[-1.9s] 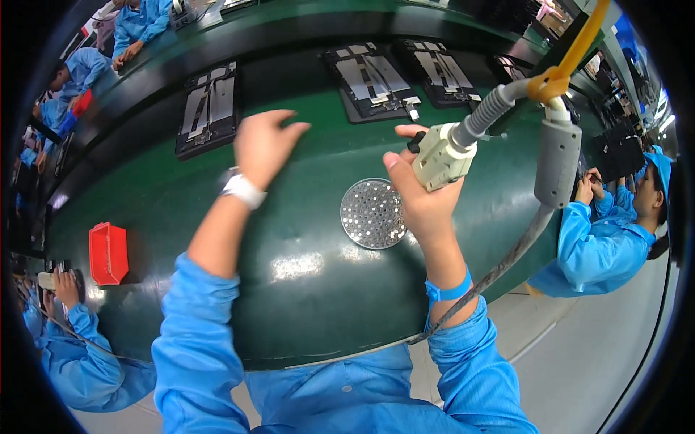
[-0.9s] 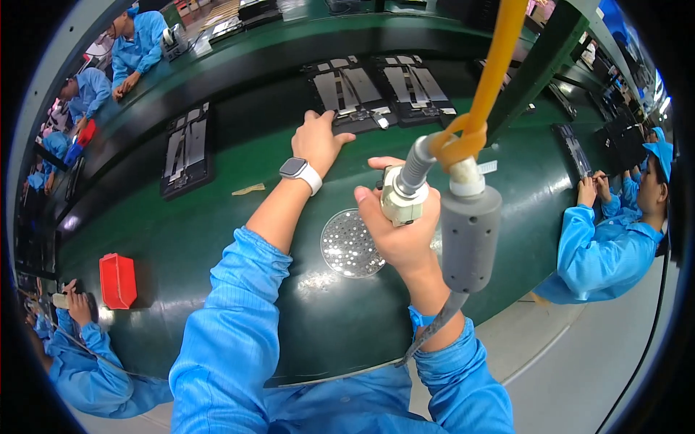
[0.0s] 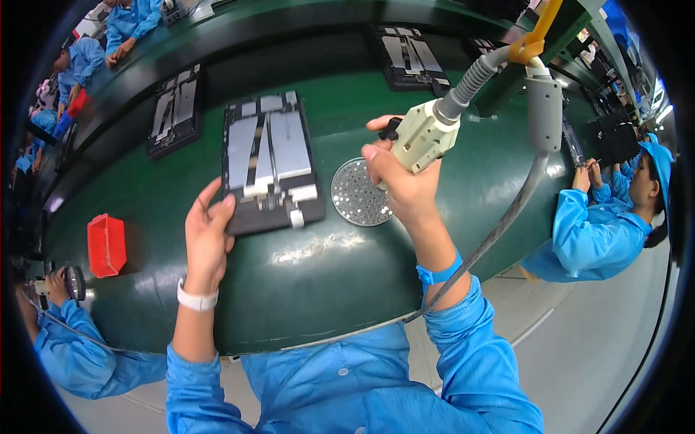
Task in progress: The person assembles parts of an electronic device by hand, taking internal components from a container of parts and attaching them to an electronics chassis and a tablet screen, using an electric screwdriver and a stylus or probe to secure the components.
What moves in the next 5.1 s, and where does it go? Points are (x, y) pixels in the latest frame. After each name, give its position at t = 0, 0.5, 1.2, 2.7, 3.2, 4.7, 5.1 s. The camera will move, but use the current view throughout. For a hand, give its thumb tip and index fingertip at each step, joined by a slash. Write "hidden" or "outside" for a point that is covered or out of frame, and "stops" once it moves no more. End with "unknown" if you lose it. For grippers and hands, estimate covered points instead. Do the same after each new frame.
pale green electric screwdriver: (424, 136) (418, 142) (424, 147) (413, 171) (386, 182) (418, 166) (415, 170)
open tablet chassis: (269, 161) (265, 193) (261, 200) (255, 200) (252, 198) (255, 205) (241, 210)
thin black stylus: hidden (304, 280) hidden (326, 263) (326, 265) (321, 268) (304, 262)
left hand: (234, 196)/(224, 180) (289, 263)/(303, 253) (307, 237)/(308, 231) (308, 248)/(314, 235) (309, 247)/(315, 234) (307, 249)/(310, 238) (299, 250)/(294, 241)
right hand: (371, 147)/(378, 126) (371, 155)/(377, 138) (375, 159)/(377, 139) (350, 185)/(347, 154) (324, 200)/(327, 178) (359, 176)/(368, 157) (346, 178)/(340, 150)

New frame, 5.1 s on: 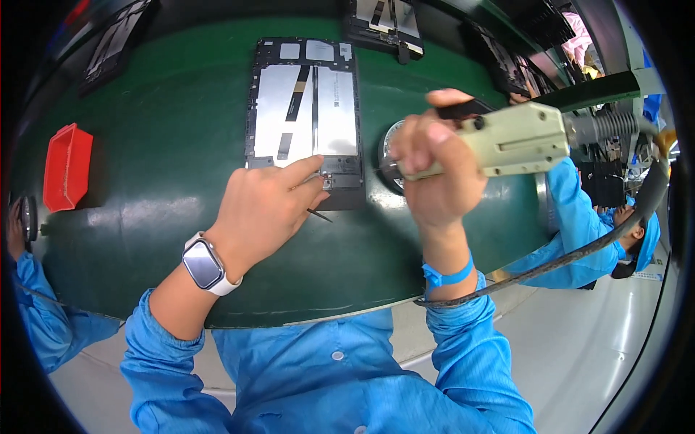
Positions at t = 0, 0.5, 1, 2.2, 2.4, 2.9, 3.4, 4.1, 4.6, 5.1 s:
pale green electric screwdriver: (508, 140) (437, 129) (482, 128) (482, 126) (481, 126) (484, 125) (489, 125) (494, 127) stops
open tablet chassis: (305, 119) (300, 110) (314, 112) (390, 101) (379, 101) (373, 102) (378, 104) (371, 105) (374, 108) (375, 111)
left hand: (314, 199)/(311, 186) (318, 196)/(316, 184) (316, 201)/(316, 178) (297, 181)/(314, 162) (301, 189)/(319, 166) (303, 193)/(318, 172) (284, 192)/(306, 171) (284, 195)/(307, 174) (285, 196)/(306, 177) (294, 218)/(278, 161)
right hand: (430, 124)/(424, 92) (346, 141)/(356, 112) (398, 125)/(397, 96) (410, 122)/(427, 90) (409, 122)/(424, 89) (410, 122)/(425, 89) (416, 120)/(431, 87) (423, 118)/(434, 87) stops

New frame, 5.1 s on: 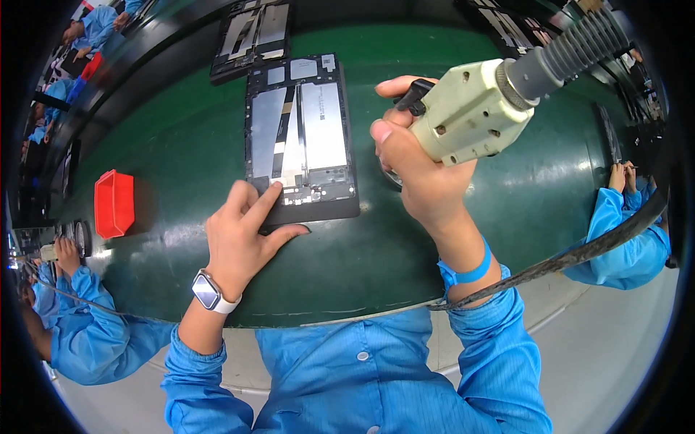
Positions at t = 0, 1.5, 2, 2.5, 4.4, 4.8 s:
pale green electric screwdriver: (469, 112) (497, 88) (486, 96) (510, 106) (485, 135) (522, 114)
open tablet chassis: (299, 137) (163, 63) (119, 105) stops
open tablet chassis: (252, 38) (252, 38) (256, 23) (342, 84) (330, 122) (330, 122)
left hand: (300, 230)/(275, 181) (153, 106)/(151, 100) (227, 55)/(202, 77) (262, 124)/(264, 140) (371, 199)/(370, 190) (372, 199)/(369, 191)
right hand: (378, 127)/(387, 83) (435, 97)/(437, 71) (431, 102)/(437, 84) (451, 105)/(460, 78) (400, 149)/(405, 121) (442, 116)/(447, 86)

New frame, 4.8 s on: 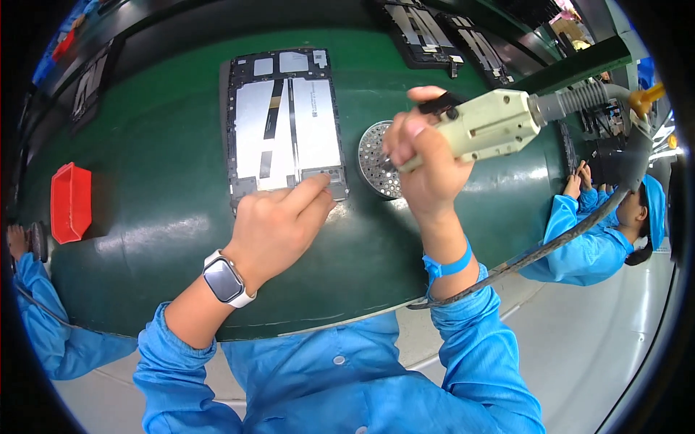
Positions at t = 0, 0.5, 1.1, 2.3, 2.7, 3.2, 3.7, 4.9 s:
pale green electric screwdriver: (485, 126) (458, 110) (458, 115) (408, 134) (465, 123) (456, 125) (457, 123) (469, 122)
open tablet chassis: (283, 128) (284, 127) (285, 132) (275, 133) (291, 129) (328, 128) (317, 122) (331, 126)
left hand: (324, 208)/(321, 200) (324, 208)/(320, 200) (311, 214)/(308, 203) (301, 209)/(301, 196) (303, 210)/(302, 196) (249, 163)/(263, 130) (284, 202)/(301, 185) (280, 217)/(288, 193)
right hand: (403, 125)/(410, 96) (393, 115)/(401, 96) (390, 119)/(398, 101) (325, 153)/(327, 121) (383, 128)/(383, 93) (374, 133)/(385, 96) (374, 134)/(385, 93) (391, 134)/(400, 96)

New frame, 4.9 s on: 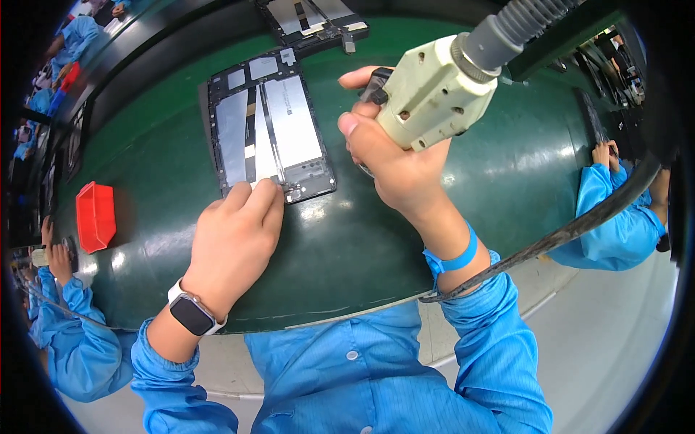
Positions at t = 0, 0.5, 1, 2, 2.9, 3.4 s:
pale green electric screwdriver: (434, 92) hidden hidden (450, 110) (464, 89) (453, 91)
open tablet chassis: (267, 128) (271, 126) (279, 123) (168, 63) (124, 99) (124, 99)
open tablet chassis: (312, 18) (312, 18) (312, 18) (312, 18) (272, 13) (309, 91)
thin black stylus: hidden hidden hidden hidden (196, 49) (199, 176)
left hand: (265, 215)/(270, 192) (280, 210)/(284, 195) (291, 208)/(293, 195) (178, 112)/(182, 99) (229, 37)/(222, 37) (231, 157)/(229, 140)

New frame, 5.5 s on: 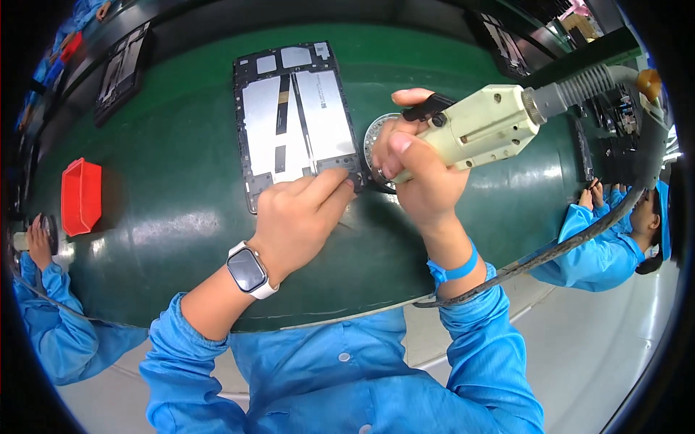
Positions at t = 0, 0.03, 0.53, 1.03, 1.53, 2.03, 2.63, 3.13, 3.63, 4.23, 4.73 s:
pale green electric screwdriver: (478, 128) (475, 128) (478, 131) (483, 138) (459, 130) (488, 130) (456, 119) (489, 133) (432, 127) (441, 127) (470, 119)
open tablet chassis: (295, 122) (295, 122) (294, 123) (293, 130) (288, 131) (284, 129) (282, 127) (276, 128) (268, 125) (280, 123) (303, 124)
thin black stylus: (343, 225) (343, 226) (342, 225) (346, 226) (346, 228) hidden hidden (326, 232) (319, 235) (314, 230) (310, 226)
left hand: (341, 202)/(343, 189) (341, 202)/(343, 190) (341, 199)/(339, 187) (339, 199)/(342, 188) (340, 201)/(342, 189) (320, 204)/(327, 187) (318, 206)/(327, 188) (311, 209)/(327, 194) (307, 211)/(319, 199) (311, 207)/(322, 184) (314, 205)/(319, 185)
right hand: (396, 135)/(396, 91) (394, 136)/(394, 92) (394, 137)/(398, 91) (396, 141)/(403, 94) (378, 139)/(384, 109) (402, 130)/(414, 94) (389, 129)/(394, 105) (401, 130)/(401, 95) (336, 145)/(340, 110) (354, 139)/(356, 104) (388, 126)/(397, 88)

